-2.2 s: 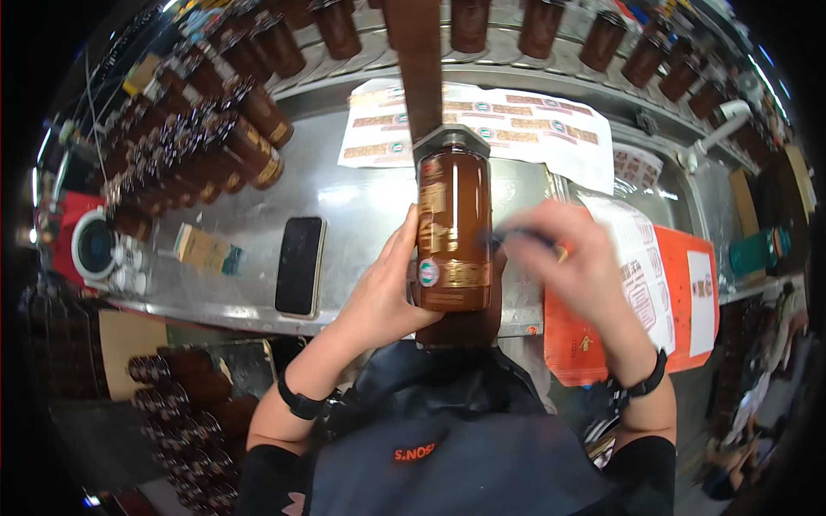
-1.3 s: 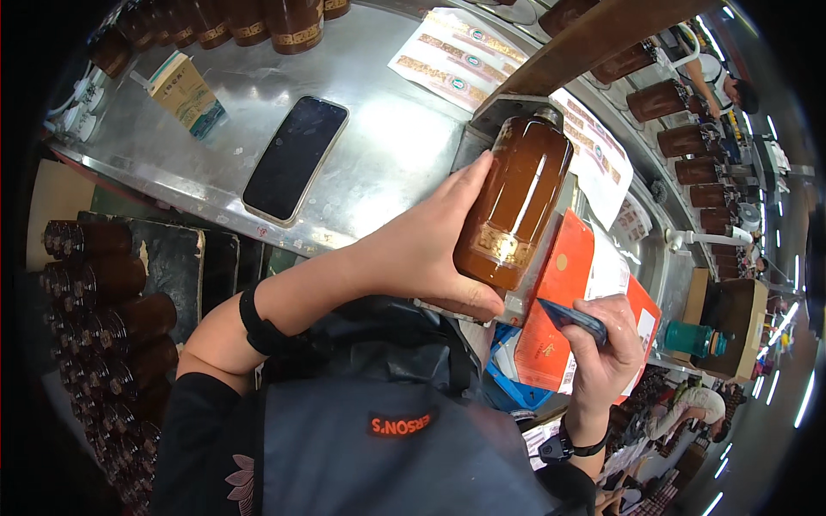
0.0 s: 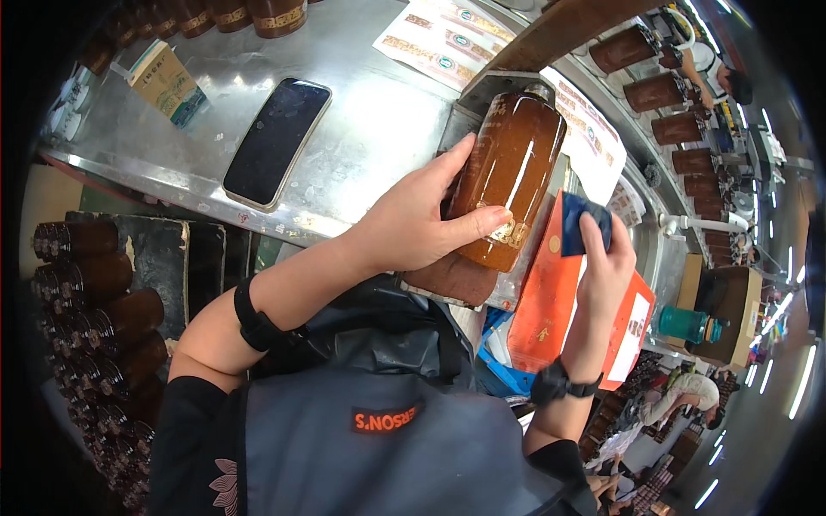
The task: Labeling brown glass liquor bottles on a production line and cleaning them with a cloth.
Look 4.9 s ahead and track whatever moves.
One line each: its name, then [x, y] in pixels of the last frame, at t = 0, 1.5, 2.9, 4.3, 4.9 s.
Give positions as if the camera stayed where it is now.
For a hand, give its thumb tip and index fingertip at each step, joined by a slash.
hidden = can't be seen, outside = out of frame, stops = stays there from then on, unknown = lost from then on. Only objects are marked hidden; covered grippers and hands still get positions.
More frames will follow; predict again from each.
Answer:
dark blue cloth wiper pad: [583, 224] [541, 244] hidden [513, 259] [528, 233]
left hand: [500, 218]/[473, 144] [503, 282]/[473, 143] [481, 280]/[468, 151] [489, 259]/[469, 130] [493, 260]/[481, 133]
right hand: [576, 224]/[583, 209] [568, 217]/[575, 194] [584, 199]/[580, 178] [532, 276]/[522, 241] [534, 274]/[516, 233]

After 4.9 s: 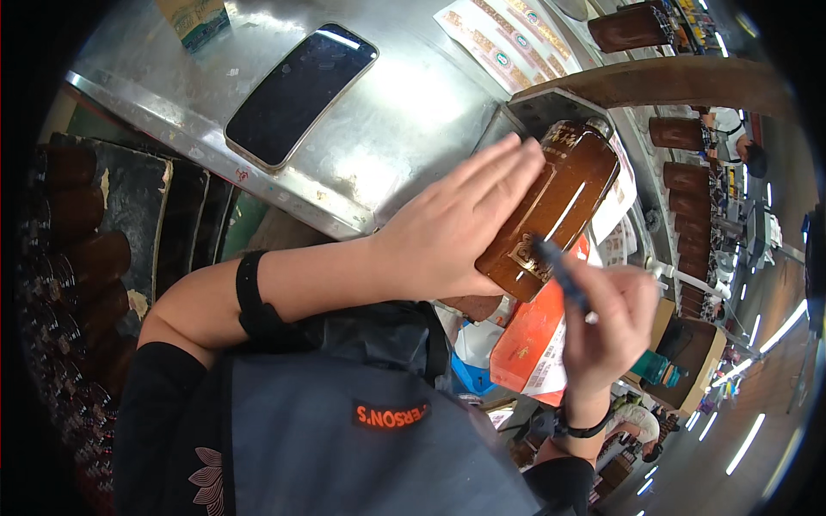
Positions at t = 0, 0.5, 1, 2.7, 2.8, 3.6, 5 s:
brown glass liquor bottle with gold label: [550, 209] [549, 211] [543, 209] [545, 206] [545, 206] [537, 204] [533, 200]
dark blue cloth wiper pad: [559, 270] [596, 246] [628, 218] [554, 272] [582, 256] [632, 231] [604, 242]
left hand: [509, 281]/[544, 156] [509, 285]/[539, 157] [487, 277]/[519, 160] [491, 273]/[545, 154] [489, 273]/[544, 154] [475, 275]/[525, 157] [482, 272]/[540, 189]
right hand: [550, 308]/[552, 270] [590, 256]/[599, 242] [595, 242]/[605, 217] [587, 259]/[594, 245] [577, 261]/[583, 247] [586, 253]/[596, 234] [604, 235]/[612, 224]

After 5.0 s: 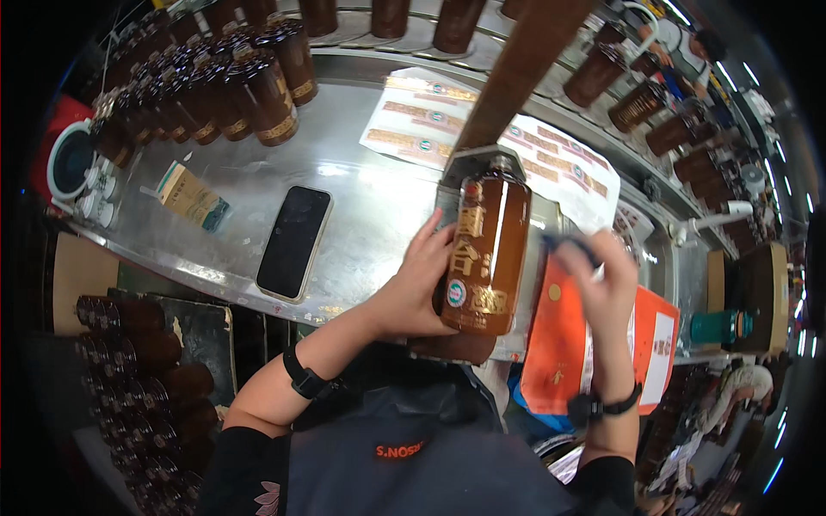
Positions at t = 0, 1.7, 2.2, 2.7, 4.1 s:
brown glass liquor bottle with gold label: [484, 249] outside outside outside [74, 428]
dark blue cloth wiper pad: [569, 248] hidden hidden hidden [339, 360]
left hand: [471, 323]/[484, 237] outside/[139, 504] outside outside unknown

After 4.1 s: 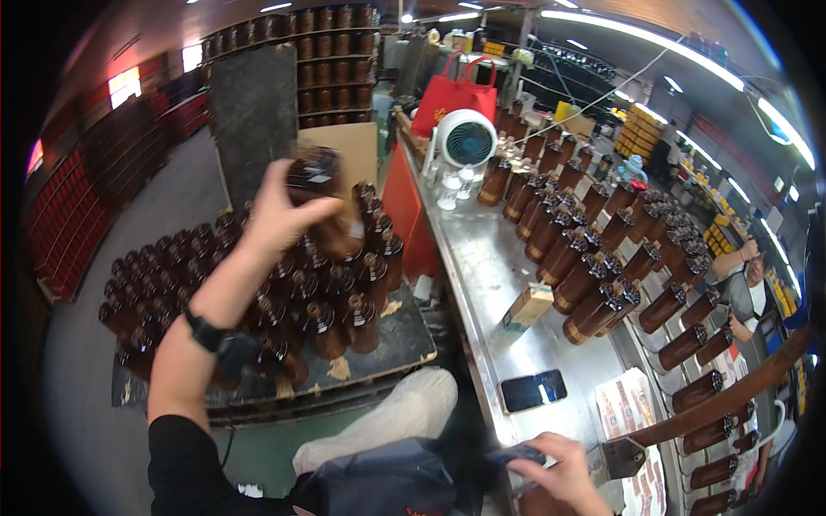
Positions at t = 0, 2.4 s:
left hand: [332, 208]/[304, 169] [133, 271]/[124, 259]
right hand: [519, 465]/[530, 449] [449, 329]/[455, 319]

